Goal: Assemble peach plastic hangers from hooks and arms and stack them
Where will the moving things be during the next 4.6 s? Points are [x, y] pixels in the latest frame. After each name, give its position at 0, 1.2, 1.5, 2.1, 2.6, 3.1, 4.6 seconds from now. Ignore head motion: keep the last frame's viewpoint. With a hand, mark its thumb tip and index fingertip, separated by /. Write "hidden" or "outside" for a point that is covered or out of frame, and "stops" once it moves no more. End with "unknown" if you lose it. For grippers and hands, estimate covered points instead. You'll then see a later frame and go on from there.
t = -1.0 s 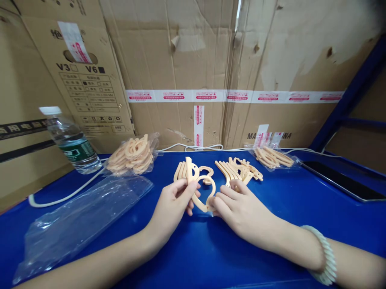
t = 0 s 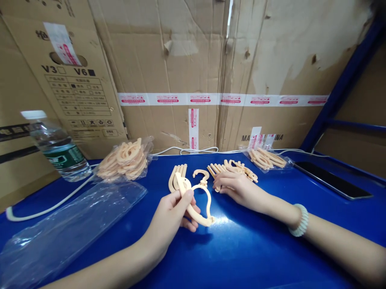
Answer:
peach hanger arm: [190, 209] [189, 207] [189, 206] [189, 209] [188, 207] [192, 219] [181, 202]
peach hanger hook: [206, 191] [206, 191] [206, 191] [206, 192] [205, 192] [213, 203] [200, 186]
peach hanger extension piece: [186, 185] [186, 183] [186, 183] [185, 183] [184, 183] [192, 190] [179, 175]
pile of small peach hanger pieces: [242, 169] [238, 160] [236, 159] [242, 162] stops
bunch of five peach hanger arms: [218, 170] [218, 170] [218, 170] [217, 171] [214, 162] [219, 164] [219, 164]
bunch of four peach hanger arms: [177, 177] [177, 177] [177, 177] [177, 177] [177, 177] [177, 177] [170, 164]
left hand: [200, 188]/[196, 203] [197, 187]/[195, 204] [196, 187]/[195, 202] [199, 187]/[195, 203] [197, 187]/[194, 202] [204, 195]/[200, 212] [188, 180]/[188, 197]
right hand: [220, 188]/[215, 192] [242, 171]/[236, 166] [240, 167]/[234, 161] [215, 190]/[215, 181] [212, 173]/[209, 165] [203, 186]/[199, 183] [177, 160]/[169, 155]

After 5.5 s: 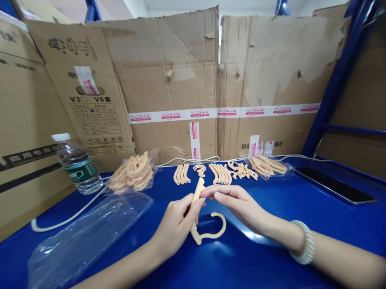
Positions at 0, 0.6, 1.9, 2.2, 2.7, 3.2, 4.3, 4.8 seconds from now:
peach hanger arm: [195, 210] [188, 199] [201, 208] [201, 209] [201, 208] [201, 210] [176, 224] [186, 214]
peach hanger hook: [221, 230] [199, 233] [195, 242] [194, 245] [193, 246] [193, 250] [199, 231] [199, 194]
peach hanger extension piece: [203, 192] [225, 205] [230, 224] [230, 226] [229, 228] [229, 232] hidden hidden
left hand: [202, 200]/[200, 218] [192, 198]/[196, 192] [199, 210]/[201, 206] [193, 214]/[196, 216] [192, 214]/[195, 216] [194, 214]/[195, 217] [200, 194]/[191, 204] [185, 184]/[184, 191]
right hand: [213, 196]/[202, 197] [209, 193]/[213, 189] [211, 211]/[210, 218] [206, 213]/[209, 221] stops

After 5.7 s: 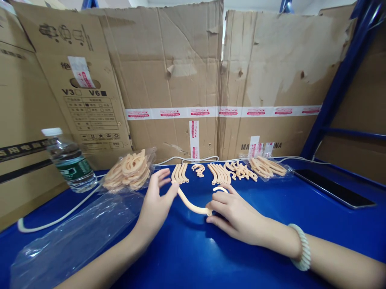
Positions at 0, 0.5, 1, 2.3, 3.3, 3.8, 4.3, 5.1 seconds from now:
peach hanger arm: [189, 206] [183, 208] [177, 207] [168, 176] stops
peach hanger hook: [221, 190] [221, 195] [222, 198] [211, 197] [201, 170] stops
left hand: [176, 181]/[172, 172] [203, 218]/[204, 222] [199, 223]/[197, 234] [174, 189]/[183, 187] [181, 195]/[185, 187] [182, 196]/[187, 193] [184, 195]/[192, 190] unknown
right hand: [208, 217]/[209, 217] [205, 225]/[210, 222] [205, 229]/[211, 228] [208, 201]/[207, 204] [201, 155]/[196, 154] [207, 154]/[204, 153] [226, 190]/[218, 182] [228, 191]/[221, 190]

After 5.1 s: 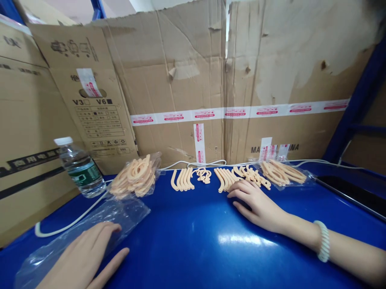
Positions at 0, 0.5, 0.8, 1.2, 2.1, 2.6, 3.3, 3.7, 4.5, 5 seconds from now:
peach hanger arm: [173, 182] [173, 182] [173, 182] [171, 178] [172, 179] [174, 173] [171, 161] [145, 139] [135, 144] [126, 144]
peach hanger hook: [207, 176] [207, 176] [207, 176] [206, 174] [207, 172] [211, 180] [217, 182] [218, 182] [167, 178] [130, 198]
right hand: [236, 201]/[229, 199] [237, 199]/[229, 197] [236, 190]/[228, 189] [206, 172]/[205, 172] [199, 164]/[208, 168] [205, 194]/[207, 192] [205, 199]/[207, 195] [206, 200]/[207, 196] [154, 191]/[160, 196] [111, 223]/[119, 217]

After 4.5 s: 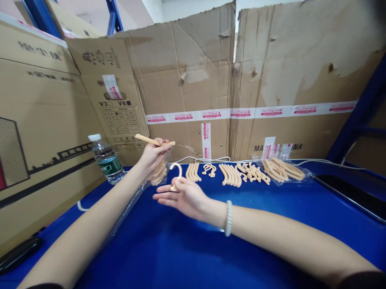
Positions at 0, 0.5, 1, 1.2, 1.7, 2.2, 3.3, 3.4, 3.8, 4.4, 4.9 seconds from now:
peach hanger arm: [154, 142] [145, 143] [161, 175] [189, 197] [191, 188] [191, 190] [193, 186] [191, 186] [189, 186] stops
peach hanger hook: [180, 171] [150, 186] [205, 176] [232, 169] [222, 178] [218, 181] [215, 183] [212, 181] [209, 178] [207, 178] [206, 178]
left hand: [174, 147]/[161, 145] [162, 140]/[154, 143] [189, 173]/[178, 171] [213, 200]/[202, 196] [210, 197]/[203, 195] [211, 201]/[203, 202] [214, 201]/[202, 193] [213, 199]/[200, 192] [211, 195]/[199, 189] stops
right hand: [171, 180]/[175, 184] [138, 203]/[144, 199] [194, 184]/[200, 186] [219, 181]/[224, 180] [215, 192]/[215, 194] [213, 196]/[216, 198] [211, 195]/[212, 197] [218, 185]/[214, 184] [224, 184]/[219, 185] [238, 168]/[233, 168] [230, 178]/[232, 179]

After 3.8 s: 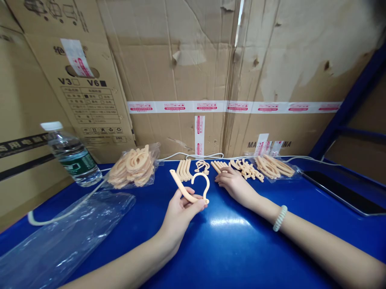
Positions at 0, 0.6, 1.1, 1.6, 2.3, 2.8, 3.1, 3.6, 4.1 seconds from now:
peach hanger hook: [206, 179] [203, 179] [203, 179] [195, 182] [202, 198] [204, 195] [206, 193] [193, 193] [200, 189]
peach hanger arm: [217, 169] [223, 169] [223, 178] [219, 178] [223, 185] [224, 184] [227, 186] [224, 191] [222, 190]
left hand: [208, 199]/[193, 191] [208, 197]/[192, 191] [206, 198]/[192, 191] [207, 199]/[192, 193] [212, 209]/[200, 196] [212, 209]/[198, 200] [211, 208]/[196, 200] [207, 209]/[194, 201] [208, 211]/[196, 201]
right hand: [219, 183]/[214, 184] [239, 167]/[233, 167] [230, 179]/[231, 179] [221, 189]/[226, 166] [214, 201]/[214, 196] [214, 205]/[213, 199] [212, 208]/[213, 202] [208, 208]/[211, 202] [207, 208]/[211, 202]

